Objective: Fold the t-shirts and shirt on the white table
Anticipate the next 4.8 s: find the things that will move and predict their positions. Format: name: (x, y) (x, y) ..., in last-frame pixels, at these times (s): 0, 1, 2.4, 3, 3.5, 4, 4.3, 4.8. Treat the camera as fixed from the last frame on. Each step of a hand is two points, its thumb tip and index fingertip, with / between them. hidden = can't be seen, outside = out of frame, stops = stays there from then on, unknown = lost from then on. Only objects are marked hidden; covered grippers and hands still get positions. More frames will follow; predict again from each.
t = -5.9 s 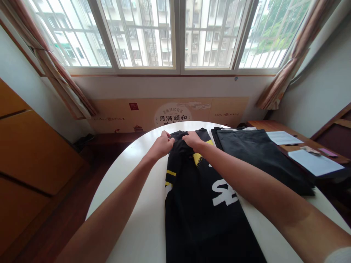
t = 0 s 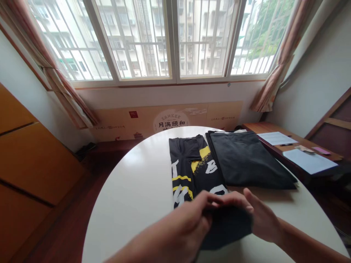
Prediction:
black t-shirt with yellow and white print: (200, 186) (195, 191) (191, 182) (191, 183) (190, 197) (197, 200) (255, 174) (241, 148)
left hand: (213, 220)/(225, 204) (177, 206)/(176, 210) (168, 165)/(167, 173) (170, 167)/(165, 167) (173, 192)/(158, 197) (185, 171)/(182, 171) (213, 139)/(215, 139) unknown
right hand: (237, 192)/(208, 207) (214, 200)/(204, 193) (190, 220)/(186, 185) (202, 180)/(202, 166) (204, 173)/(208, 169) (206, 179)/(201, 174) (261, 143)/(252, 139) (235, 146)/(241, 136)

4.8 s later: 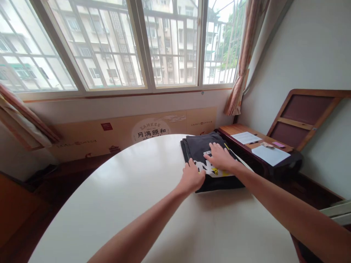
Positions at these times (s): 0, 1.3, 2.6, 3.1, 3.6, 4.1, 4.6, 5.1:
black t-shirt with yellow and white print: (211, 156) (214, 155) (214, 155) (214, 155) (214, 155) (214, 155) (213, 155) (185, 150)
right hand: (206, 155)/(211, 144) (169, 239)/(161, 195) (172, 236)/(162, 194) (171, 234)/(162, 193) (171, 235)/(162, 193) (175, 205)/(183, 213) (210, 155)/(215, 154) (175, 136)/(183, 149)

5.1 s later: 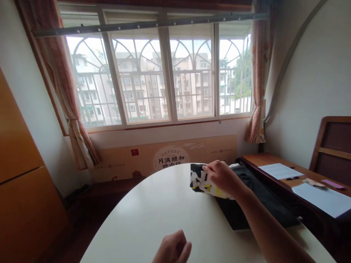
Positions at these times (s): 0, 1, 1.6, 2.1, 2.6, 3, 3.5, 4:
black t-shirt with yellow and white print: (214, 181) (179, 200) (186, 199) (170, 195) (176, 207) (152, 193) (143, 195) (143, 195)
plain black t-shirt: (263, 201) (263, 201) (263, 201) (263, 201) (263, 201) (249, 197) (239, 195) (188, 179)
left hand: (194, 244)/(181, 255) (173, 167)/(172, 171) (171, 170)/(170, 172) (157, 162)/(156, 165) unknown
right hand: (203, 167)/(211, 179) (189, 220)/(196, 228) (196, 179)/(194, 184) (191, 199)/(191, 184) (186, 192)/(186, 190) (227, 186)/(233, 182) (218, 180)/(224, 183) (197, 177)/(199, 177)

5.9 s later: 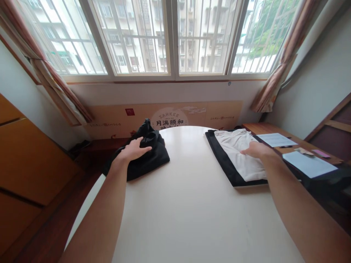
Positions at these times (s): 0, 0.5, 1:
white t-shirt: hidden (241, 149) (208, 136)
left hand: (153, 145)/(142, 134) (158, 147)/(151, 134) unknown

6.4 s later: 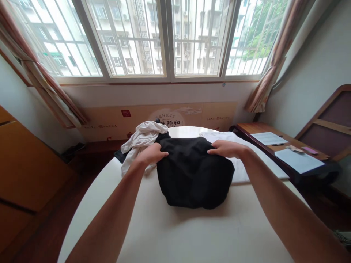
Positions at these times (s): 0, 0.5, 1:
plain black t-shirt: (195, 172) (179, 165) (188, 169)
left hand: (171, 154)/(163, 153) (146, 145)/(142, 139) (177, 156)/(172, 154)
right hand: (206, 153)/(217, 155) (212, 151)/(215, 146) (203, 156)/(208, 152)

